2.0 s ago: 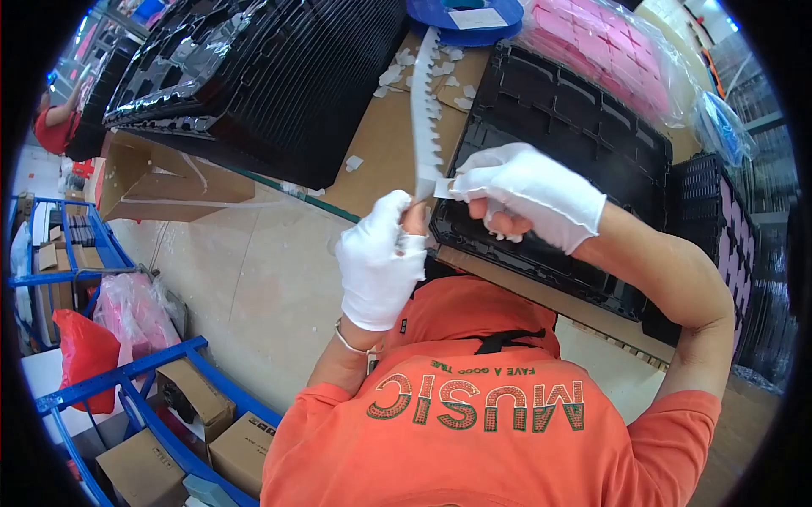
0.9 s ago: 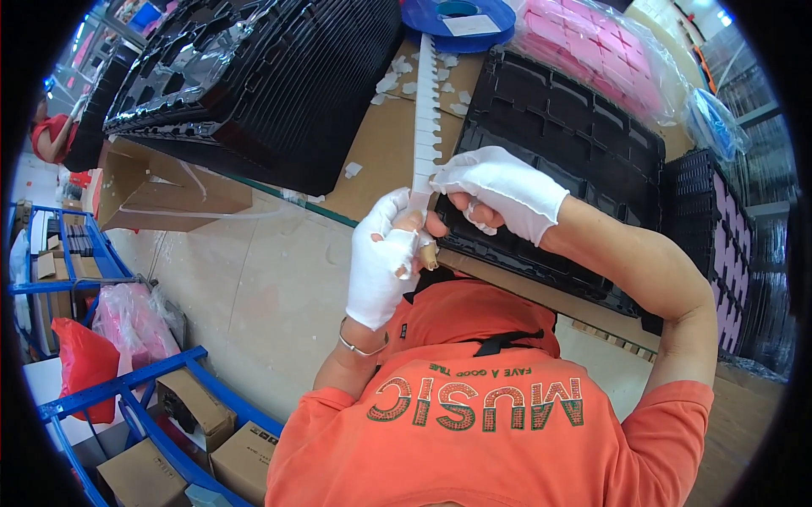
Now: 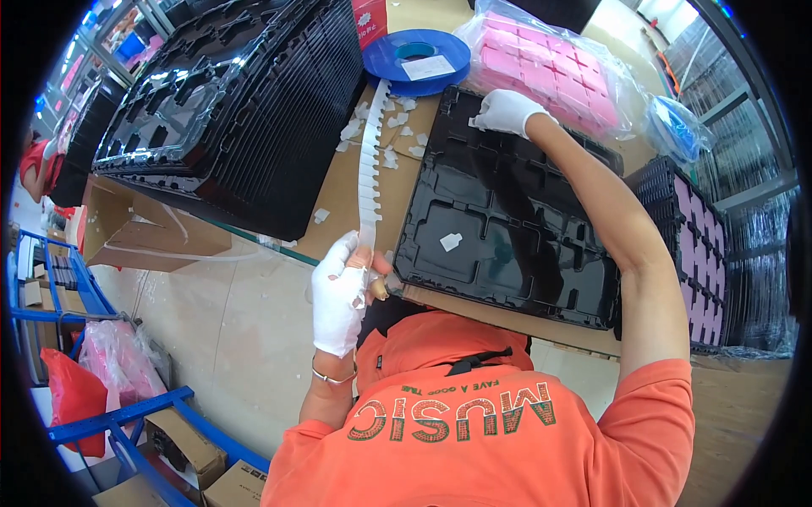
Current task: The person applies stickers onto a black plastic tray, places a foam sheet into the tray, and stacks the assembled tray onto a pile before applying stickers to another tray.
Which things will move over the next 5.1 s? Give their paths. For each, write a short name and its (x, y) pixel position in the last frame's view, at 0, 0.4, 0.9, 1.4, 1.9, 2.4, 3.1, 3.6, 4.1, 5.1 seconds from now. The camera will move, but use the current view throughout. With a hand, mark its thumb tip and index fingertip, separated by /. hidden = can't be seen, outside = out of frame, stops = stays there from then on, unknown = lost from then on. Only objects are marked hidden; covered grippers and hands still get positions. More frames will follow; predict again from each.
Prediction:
white sticker strip: (369, 165) (366, 163) (377, 162) (390, 150) (356, 152) (374, 151) (389, 147) (384, 143) (342, 160) (358, 143)
small white sticker: hidden hidden hidden (396, 204) (602, 161) (601, 165) stops
small white sticker: hidden hidden hidden hidden hidden hidden (386, 203) (383, 199) (609, 260) (590, 280)
left hand: (366, 244)/(372, 234) (349, 254)/(366, 244) (365, 254)/(379, 229) (380, 236)/(378, 224) (344, 223)/(350, 230) (363, 230)/(368, 212) (371, 233)/(366, 212) (367, 213)/(358, 203) (309, 251)/(295, 231) (428, 255)/(447, 239)
right hand: (471, 125)/(486, 125) (504, 110)/(486, 103) (418, 186)/(416, 196) (410, 200)/(418, 213) (604, 159)/(602, 163) (562, 144)/(562, 136) (394, 202)/(409, 211) (386, 196)/(407, 209) (609, 258)/(613, 266) (606, 300)/(600, 267)

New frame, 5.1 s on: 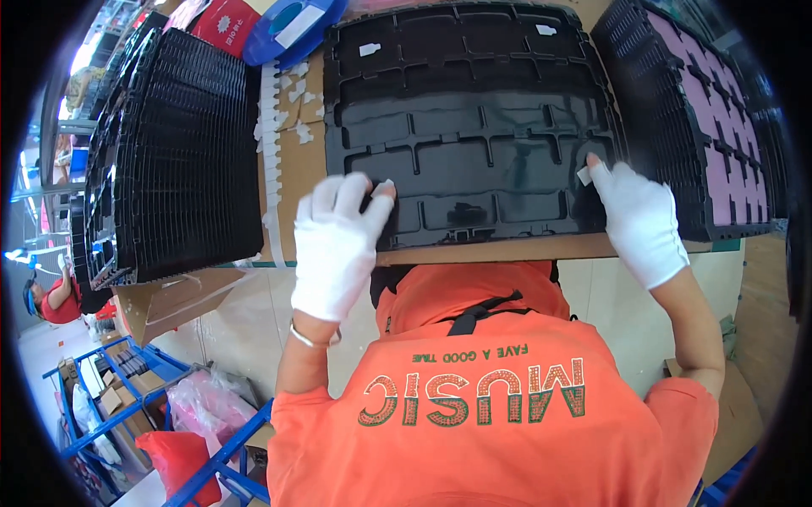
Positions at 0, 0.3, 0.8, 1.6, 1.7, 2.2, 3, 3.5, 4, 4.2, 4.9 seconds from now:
left hand: (371, 215)/(385, 190) (351, 230)/(370, 203) (572, 178)/(580, 168) (565, 170)/(574, 168) (565, 171)/(571, 168) (565, 179)/(573, 171) (545, 186)/(568, 183) (537, 32)/(531, 28) (518, 29)/(515, 27) (511, 33)/(512, 36) (316, 32)/(327, 18)
right hand: (616, 194)/(594, 154) (624, 247)/(603, 226) (611, 279)/(599, 262) (598, 281)/(588, 259) (597, 281)/(587, 260) (595, 282)/(585, 260) (593, 283)/(586, 261) (594, 276)/(581, 264) (593, 277)/(579, 260) (593, 279)/(580, 263) (569, 283)/(550, 271)

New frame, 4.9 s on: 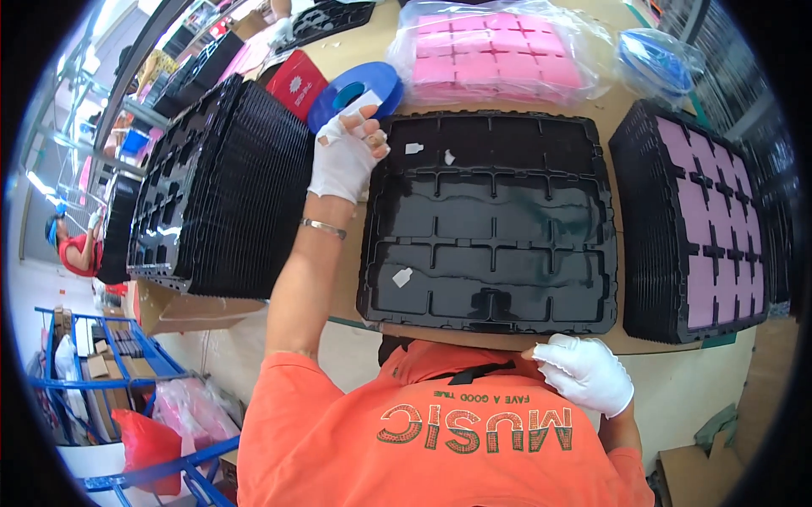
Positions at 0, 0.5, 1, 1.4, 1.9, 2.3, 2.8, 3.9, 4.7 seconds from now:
left hand: (368, 122)/(379, 108) (412, 142)/(407, 143) (403, 143)/(403, 145) (415, 137)/(411, 137) (339, 144)/(349, 146) (380, 247)/(384, 240) (401, 271)/(396, 273) (339, 223)/(344, 227) (312, 305)/(305, 293)
right hand: (547, 369)/(532, 358) (539, 369)/(524, 358) (545, 367)/(531, 355) (537, 366)/(524, 351) (527, 365)/(514, 350) (518, 362)/(502, 351) (521, 366)/(503, 358) (467, 154)/(473, 149) (399, 159)/(393, 152)

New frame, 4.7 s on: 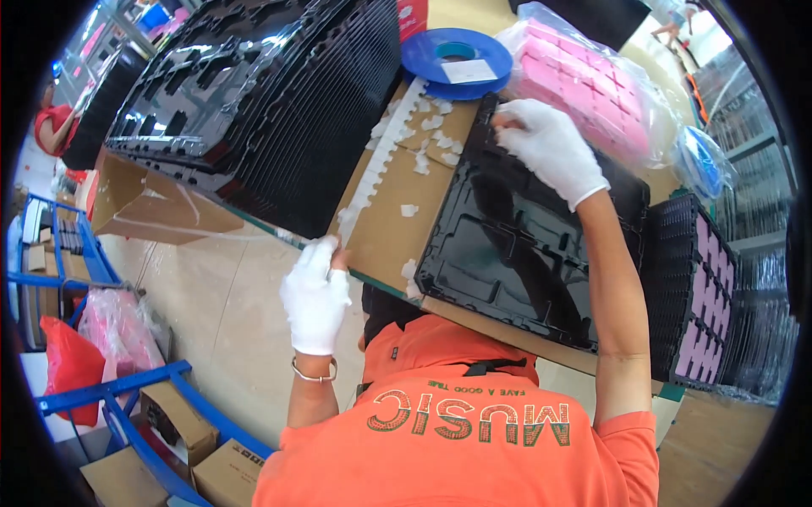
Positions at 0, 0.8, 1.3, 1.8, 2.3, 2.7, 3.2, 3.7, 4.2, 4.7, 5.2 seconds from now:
pink foam sheet: (584, 82) (584, 82) (592, 89) (598, 90) (598, 81) (617, 103) (599, 205) (583, 224) (577, 234) (568, 238) (565, 241)
left hand: (343, 256)/(338, 239) (467, 84)/(468, 83) (530, 90)/(530, 81) (526, 73)/(524, 67) (550, 41)/(543, 33) (528, 65)/(543, 65) (460, 221)/(478, 219) (437, 254)/(457, 255) (433, 263)/(455, 264) (428, 276)/(456, 274) (465, 337)/(445, 286)
right hand: (505, 143)/(497, 132) (618, 97)/(614, 91) (633, 146)/(636, 135) (635, 141)/(635, 126) (624, 145)/(630, 119) (662, 163)/(658, 149) (638, 293)/(638, 289) (622, 326)/(622, 317) (618, 329)/(620, 314) (609, 336)/(608, 327) (608, 355)/(609, 338)

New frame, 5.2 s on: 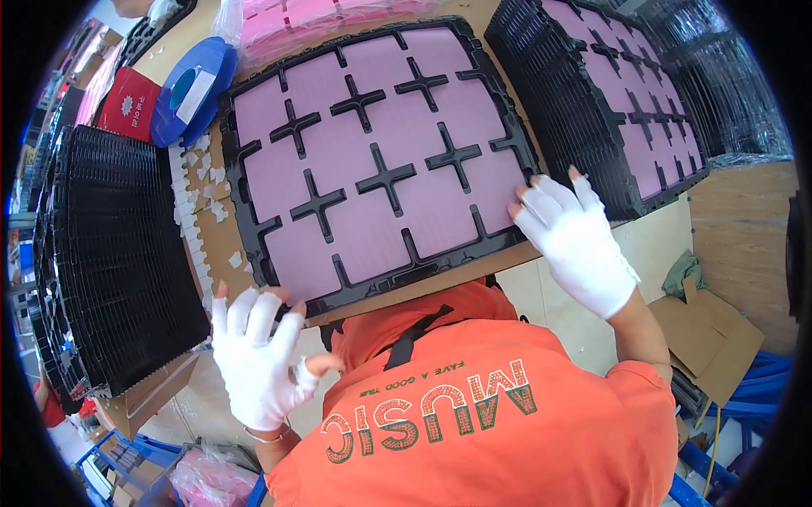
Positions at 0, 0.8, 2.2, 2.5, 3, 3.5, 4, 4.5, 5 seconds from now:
black plastic tray: (378, 162) (378, 162) (378, 162) (378, 162) (378, 162) (378, 162) (379, 155) (355, 108) (669, 90)
pink foam sheet: (377, 158) (369, 150) (381, 151) (378, 151) (378, 151) (378, 151) (373, 154) (348, 104) (672, 89)
left hand: (339, 340)/(290, 308) (360, 315)/(314, 278) (254, 128)/(268, 111) (221, 156)/(218, 150) (240, 195)/(242, 192) (241, 198)/(244, 191) (241, 199)/(241, 192) (169, 210)/(176, 195) (511, 24)/(498, 22)
right hand: (542, 228)/(527, 210) (524, 210)/(508, 190) (453, 56)/(453, 53) (490, 54)/(488, 51) (508, 92)/(510, 98) (394, 49)/(391, 47) (513, 88)/(507, 90) (590, 27)/(564, 8) (735, 126)/(727, 103)

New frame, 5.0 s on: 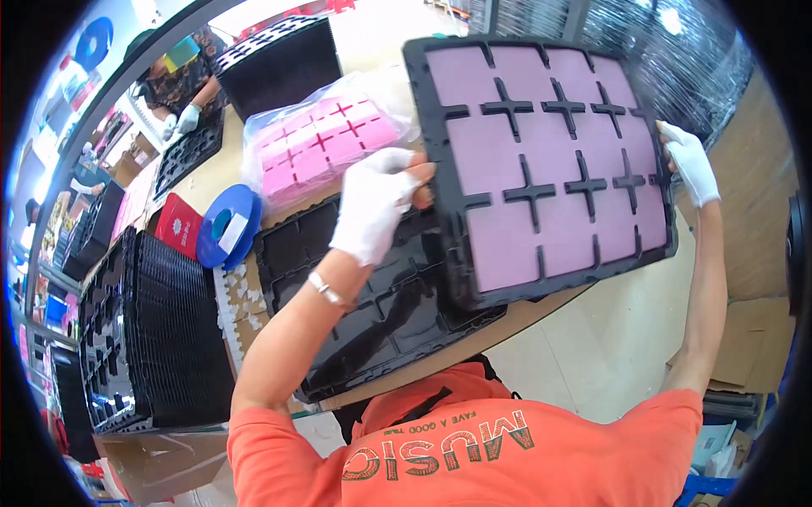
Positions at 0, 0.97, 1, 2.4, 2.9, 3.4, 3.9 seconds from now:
black plastic tray: (556, 158) (553, 176) (553, 176) (375, 266) stops
pink foam sheet: (556, 156) (555, 173) (555, 173) (377, 262) stops
left hand: (424, 169)/(421, 167) (494, 186)/(494, 185) (496, 187)/(496, 187) (257, 373)/(237, 368) (265, 371)/(260, 373) (266, 361)/(262, 356) (270, 348)/(264, 343)
right hand: (663, 135)/(651, 118) (620, 130)/(612, 129) (619, 131)/(611, 129) (336, 222)/(333, 216) (266, 321)/(263, 315) (262, 339)/(268, 335) (257, 337)/(274, 343)

